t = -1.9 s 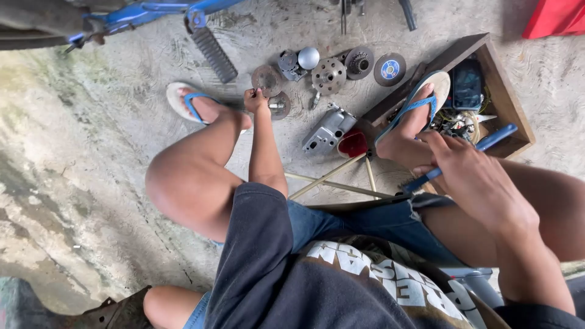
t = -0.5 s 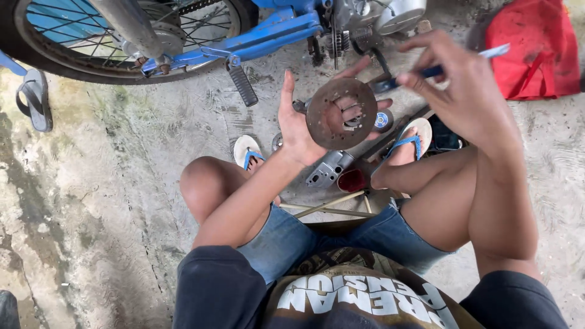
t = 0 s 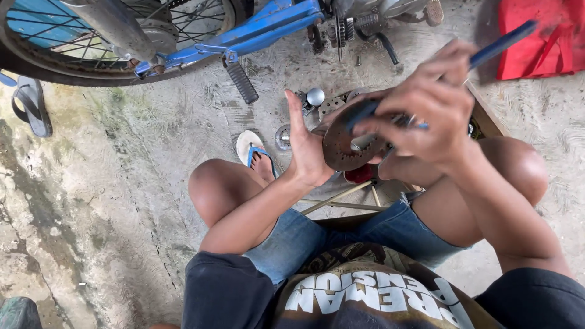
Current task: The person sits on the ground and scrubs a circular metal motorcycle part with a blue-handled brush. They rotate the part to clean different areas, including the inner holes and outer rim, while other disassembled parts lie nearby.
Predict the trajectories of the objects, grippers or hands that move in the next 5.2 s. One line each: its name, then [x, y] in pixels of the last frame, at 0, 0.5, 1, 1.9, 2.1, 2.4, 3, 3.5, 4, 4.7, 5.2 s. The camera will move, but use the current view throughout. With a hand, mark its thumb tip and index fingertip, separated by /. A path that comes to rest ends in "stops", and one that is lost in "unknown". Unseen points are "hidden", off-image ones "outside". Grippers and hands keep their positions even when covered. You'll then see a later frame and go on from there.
brown metal clutch plate: [356, 136] [347, 128] [346, 133] [349, 134] [348, 132] [346, 128] [343, 131] [342, 130] [341, 138] [344, 147] [349, 150]
blue-handled brush: [442, 77] [422, 83] [399, 99] [433, 71] [414, 82] [433, 68] [420, 76] [413, 82] [389, 92] [386, 96] [433, 72]
left hand: [286, 94]/[373, 94] [285, 86]/[378, 92] [289, 87]/[370, 100] [290, 74]/[365, 110] [291, 71]/[370, 94] [297, 77]/[363, 92] [290, 87]/[360, 95] [285, 87]/[365, 95] [286, 88]/[355, 122] [301, 94]/[327, 137] [315, 87]/[394, 104]
right hand: [355, 127]/[379, 112] [349, 122]/[352, 130] [338, 142]/[339, 142] [348, 103]/[370, 96] [337, 116]/[353, 120] [349, 101]/[371, 100] [338, 111]/[354, 123] [346, 99]/[348, 115] [325, 138]/[340, 134] [331, 149]/[343, 132] [417, 68]/[416, 73]

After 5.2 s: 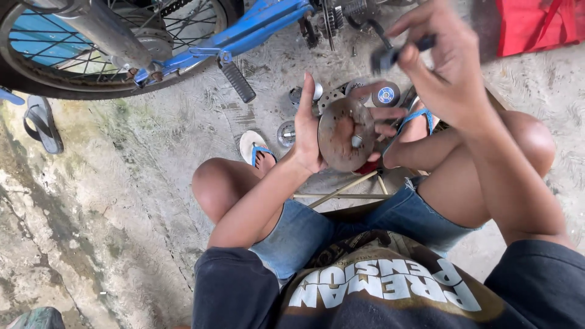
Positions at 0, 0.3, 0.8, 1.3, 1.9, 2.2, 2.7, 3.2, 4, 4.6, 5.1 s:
brown metal clutch plate: [346, 134] [334, 118] [341, 106] [339, 107] [339, 110] [341, 110] [331, 106] [332, 102] [334, 97] [332, 98] [328, 98]
blue-handled brush: [422, 45] [381, 92] [403, 66] [401, 51] [382, 68] [399, 56] [380, 69] [376, 70] [384, 62] [397, 44] [395, 40]
left hand: [307, 73]/[387, 84] [304, 65]/[343, 63] [309, 68]/[363, 75] [282, 73]/[343, 116] [287, 77]/[353, 92] [284, 83]/[360, 95] [272, 79]/[341, 81] [274, 81]/[337, 71] [281, 78]/[340, 68] [278, 83]/[330, 86] [288, 91]/[262, 77]
right hand: [405, 42]/[406, 49] [349, 178]/[333, 76] [370, 148]/[351, 62] [323, 94]/[342, 87] [322, 104]/[333, 96] [337, 84]/[345, 89] [318, 105]/[328, 98] [316, 107]/[328, 98] [328, 91]/[340, 90] [335, 61]/[352, 58] [332, 62]/[354, 58]

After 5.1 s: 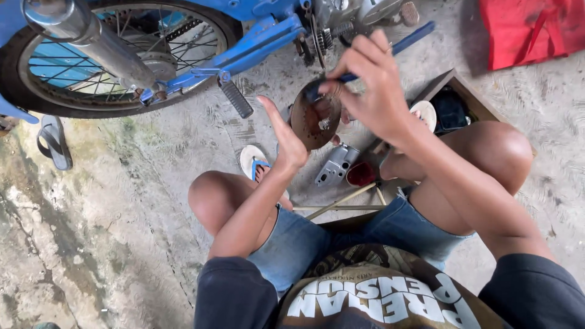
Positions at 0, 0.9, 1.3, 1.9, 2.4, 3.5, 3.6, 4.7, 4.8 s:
blue-handled brush: [370, 62] [346, 98] [368, 67] [360, 77] [364, 75] [358, 84] [352, 92] [373, 73] [365, 83]
left hand: [277, 110]/[255, 97] [258, 102]/[310, 115] [265, 104]/[309, 86] [259, 110]/[261, 101] [257, 88]/[328, 91] [260, 96]/[326, 97] [256, 90]/[327, 99] [263, 111]/[304, 105] [261, 110]/[261, 103]
right hand: [315, 83]/[335, 78] [297, 136]/[310, 127] [314, 86]/[335, 84] [306, 105]/[325, 103] [309, 98]/[328, 95] [305, 119]/[320, 118] [303, 131]/[318, 126] [317, 97]/[334, 94] [309, 114]/[322, 108]

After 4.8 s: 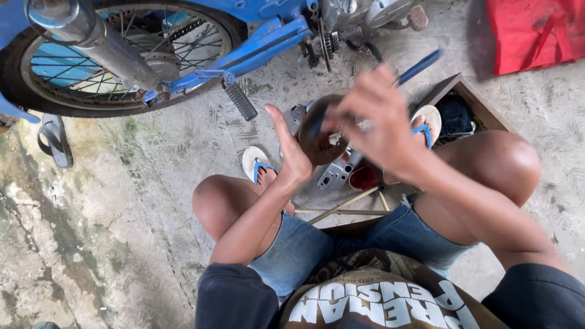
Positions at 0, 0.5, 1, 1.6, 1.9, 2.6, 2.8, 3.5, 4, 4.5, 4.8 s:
brown metal clutch plate: [324, 130] [326, 131] [335, 133] [334, 140] [334, 141] [327, 135] [329, 133] [334, 133] [329, 137] [332, 131] [331, 128]
blue-handled brush: [377, 92] [385, 80] [412, 72] [373, 103] [373, 105] [376, 120] [378, 115] [412, 83] [371, 115] [382, 100] [380, 104]
left hand: [268, 117]/[266, 108] [269, 113]/[299, 100] [272, 104]/[377, 102] [310, 100]/[372, 115] [311, 102]/[373, 113] [317, 115]/[343, 96] [312, 117]/[334, 92] [282, 108]/[348, 98] [278, 119]/[348, 119] [273, 115]/[353, 105] [273, 112]/[353, 101]
right hand: [318, 123]/[331, 117] [325, 95]/[344, 97] [390, 61]/[388, 67] [370, 92]/[365, 110] [371, 94]/[367, 116] [345, 185]/[341, 101] [329, 173]/[338, 93] [353, 107]/[376, 60] [321, 163]/[332, 117] [327, 141]/[355, 113] [329, 144]/[352, 100]

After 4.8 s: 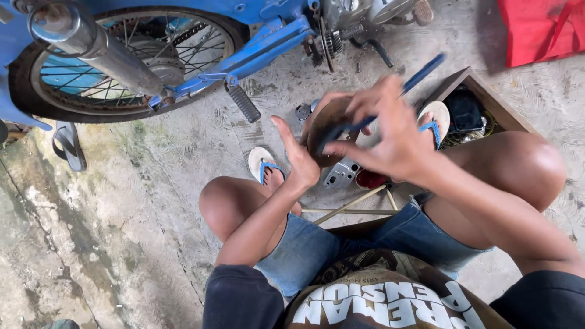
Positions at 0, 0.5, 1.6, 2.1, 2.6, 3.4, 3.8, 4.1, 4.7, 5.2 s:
brown metal clutch plate: [333, 133] [332, 129] [331, 128] [328, 128] [323, 124] [330, 133] [330, 136] [331, 138] [329, 131] [336, 138]
blue-handled brush: [382, 107] [401, 84] [368, 114] [393, 88] [391, 76] [400, 90] [382, 109] [373, 117] [387, 109] [391, 106]
left hand: [273, 118]/[355, 105] [270, 109]/[355, 102] [275, 115]/[341, 101] [270, 113]/[341, 94] [262, 115]/[316, 82] [268, 119]/[348, 99] [273, 121]/[350, 115] [277, 120]/[356, 116] [272, 128]/[335, 101] [285, 113]/[355, 105]
right hand: [330, 149]/[353, 104] [332, 120]/[367, 92] [312, 147]/[344, 122] [331, 104]/[370, 92] [330, 89]/[368, 77] [333, 126]/[366, 97] [324, 159]/[338, 124] [324, 164]/[331, 124] [346, 192]/[339, 94] [350, 165]/[328, 113]

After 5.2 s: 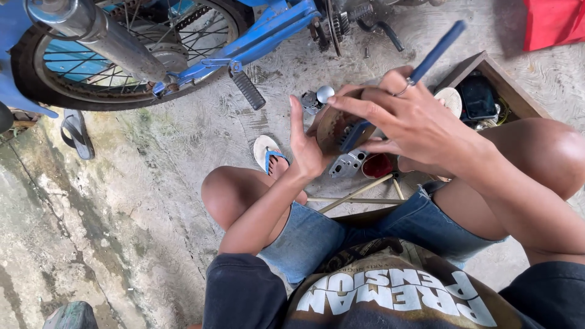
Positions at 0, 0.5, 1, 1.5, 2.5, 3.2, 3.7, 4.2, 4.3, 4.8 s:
brown metal clutch plate: [344, 123] [346, 121] [342, 122] [339, 119] [337, 119] [341, 121] [347, 122] [360, 135] [355, 129] [345, 123]
blue-handled brush: [403, 89] [415, 72] [392, 88] [390, 88] [417, 59] [395, 70] [423, 70] [430, 64] [446, 59] [409, 68]
left hand: [291, 97]/[364, 88] [284, 103]/[354, 83] [295, 112]/[284, 100] [280, 99]/[347, 77] [278, 105]/[338, 76] [284, 98]/[351, 83] [290, 95]/[365, 87] [301, 100]/[383, 115] [299, 98]/[381, 106] [287, 98]/[355, 83]
right hand: [358, 152]/[336, 97] [343, 131]/[341, 84] [334, 148]/[338, 86] [328, 149]/[328, 92] [344, 102]/[382, 67] [333, 124]/[355, 89] [351, 123]/[390, 90] [358, 103]/[399, 66] [372, 98]/[454, 30] [346, 113]/[370, 67]

